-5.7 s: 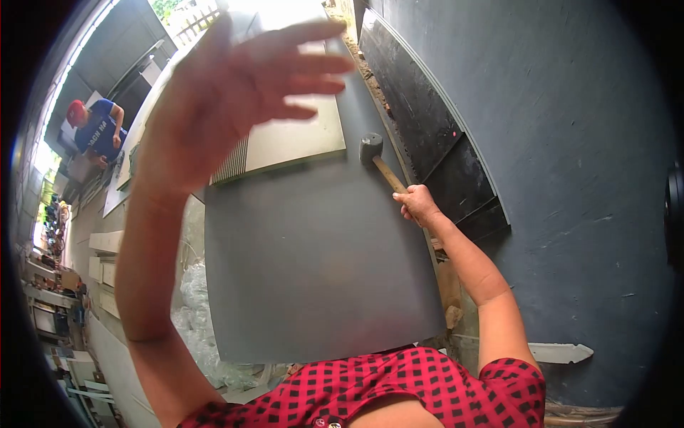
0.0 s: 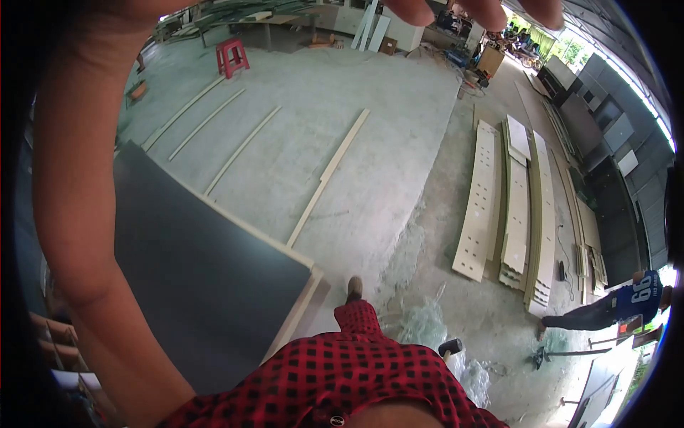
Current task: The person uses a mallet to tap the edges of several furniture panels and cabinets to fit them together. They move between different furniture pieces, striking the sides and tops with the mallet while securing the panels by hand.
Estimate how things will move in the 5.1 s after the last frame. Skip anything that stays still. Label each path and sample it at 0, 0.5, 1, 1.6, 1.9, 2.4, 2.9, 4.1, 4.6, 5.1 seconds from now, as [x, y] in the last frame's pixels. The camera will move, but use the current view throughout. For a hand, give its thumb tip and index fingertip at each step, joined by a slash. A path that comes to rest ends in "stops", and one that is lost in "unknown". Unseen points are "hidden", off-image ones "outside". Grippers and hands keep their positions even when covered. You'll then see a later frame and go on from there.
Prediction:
black rubber mallet with wooden handle: [448, 352] [459, 185] [457, 142] [467, 98] [457, 64] [457, 77] [462, 65] [484, 54] [507, 53] [530, 68]
right hand: [430, 375]/[432, 371] [457, 200]/[457, 206] [455, 148]/[455, 151] [463, 101]/[463, 103] [455, 67]/[456, 69] [453, 78]/[453, 80] [459, 65]/[459, 67] [481, 54]/[480, 55] [506, 54]/[505, 56] [529, 69]/[529, 71]

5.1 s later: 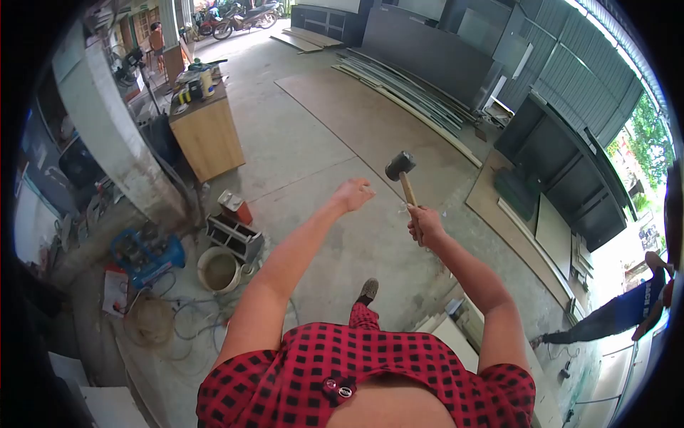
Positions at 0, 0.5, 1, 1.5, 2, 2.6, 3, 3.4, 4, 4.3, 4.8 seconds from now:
black rubber mallet with wooden handle: [404, 180] [424, 98] [451, 79] [480, 86] [506, 90] [503, 85] [498, 64] [493, 49] stops
left hand: [373, 194]/[367, 186] [389, 101]/[381, 98] [417, 75]/[411, 73] [435, 78]/[429, 75] [428, 107]/[426, 108] [460, 84]/[457, 85] [443, 97]/[440, 100] [479, 55]/[477, 56] [494, 51]/[495, 53] stops
right hand: [408, 205]/[410, 211] [426, 108]/[428, 115] [452, 83]/[453, 89] [480, 88]/[480, 91] [505, 93]/[506, 95] [504, 88]/[504, 90] [499, 68]/[499, 70] [493, 52]/[492, 53] stops

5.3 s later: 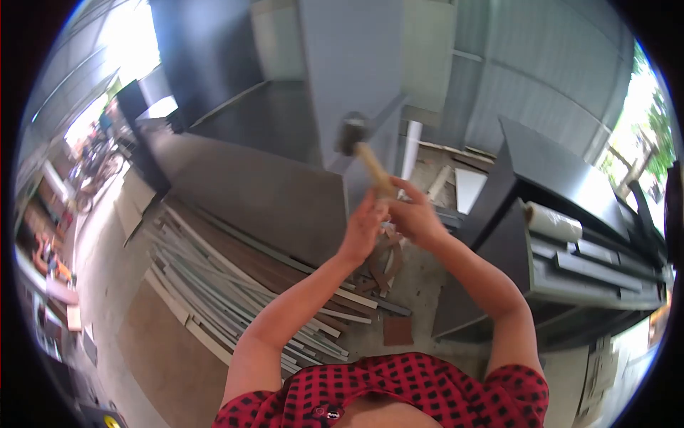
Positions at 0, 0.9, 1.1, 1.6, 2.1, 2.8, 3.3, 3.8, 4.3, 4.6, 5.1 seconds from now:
black rubber mallet with wooden handle: [362, 151] [366, 179] [366, 180] [392, 175] [506, 167] [544, 172] [533, 167] [532, 162] [570, 181] [571, 184] [577, 187]
left hand: [375, 206]/[373, 190] [328, 172]/[311, 152] [328, 171]/[312, 153] [335, 169]/[315, 155] [337, 169]/[317, 152] [339, 167]/[316, 154] [338, 166]/[316, 153] [335, 168]/[312, 158] [343, 160]/[321, 153] [377, 162]/[348, 153] [535, 214]/[528, 186]
right hand: [387, 202]/[387, 181] [386, 214]/[386, 198] [385, 215]/[385, 200] [408, 214]/[408, 200] [506, 199]/[510, 189] [541, 190]/[544, 185] [534, 186]/[537, 181] [539, 184]/[541, 179] [571, 198]/[573, 195] [573, 201]/[574, 198] [580, 205]/[580, 201]

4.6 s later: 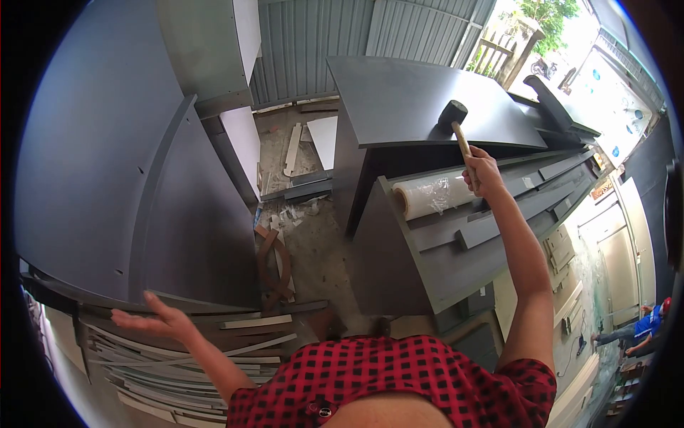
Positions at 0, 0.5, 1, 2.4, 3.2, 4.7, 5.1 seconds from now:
black rubber mallet with wooden handle: [457, 129] [468, 127] [521, 125] [545, 143] [502, 100] [425, 81] [433, 83]
left hand: [147, 290]/[118, 306] [409, 212]/[384, 173] [438, 195]/[398, 168] [441, 193]/[405, 166] [438, 195]/[400, 169] [438, 195]/[405, 176] [436, 195]/[405, 177]
right hand: [467, 156]/[467, 146] [479, 155]/[477, 144] [522, 144]/[522, 138] [542, 154]/[542, 150] [505, 120]/[501, 116] [428, 99]/[424, 93] [437, 100]/[434, 94]

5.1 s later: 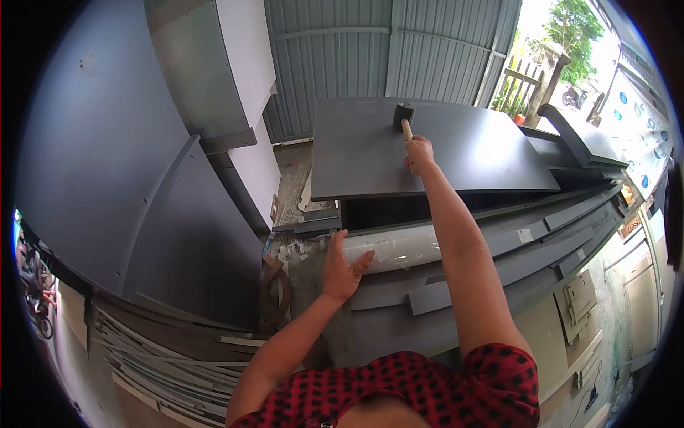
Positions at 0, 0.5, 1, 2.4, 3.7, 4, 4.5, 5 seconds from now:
black rubber mallet with wooden handle: [405, 125] [462, 124] [473, 135] [342, 140] [511, 184] stops
left hand: [372, 256]/[344, 234] [371, 255]/[345, 234] [372, 255]/[345, 234] [349, 158]/[364, 162] [360, 205]/[349, 184] [359, 206]/[349, 182] [353, 210]/[350, 179] [354, 212]/[350, 179]
right hand: [408, 145]/[407, 138] [460, 140]/[459, 136] [472, 150]/[470, 147] [351, 160]/[352, 156] [509, 212]/[510, 201] stops

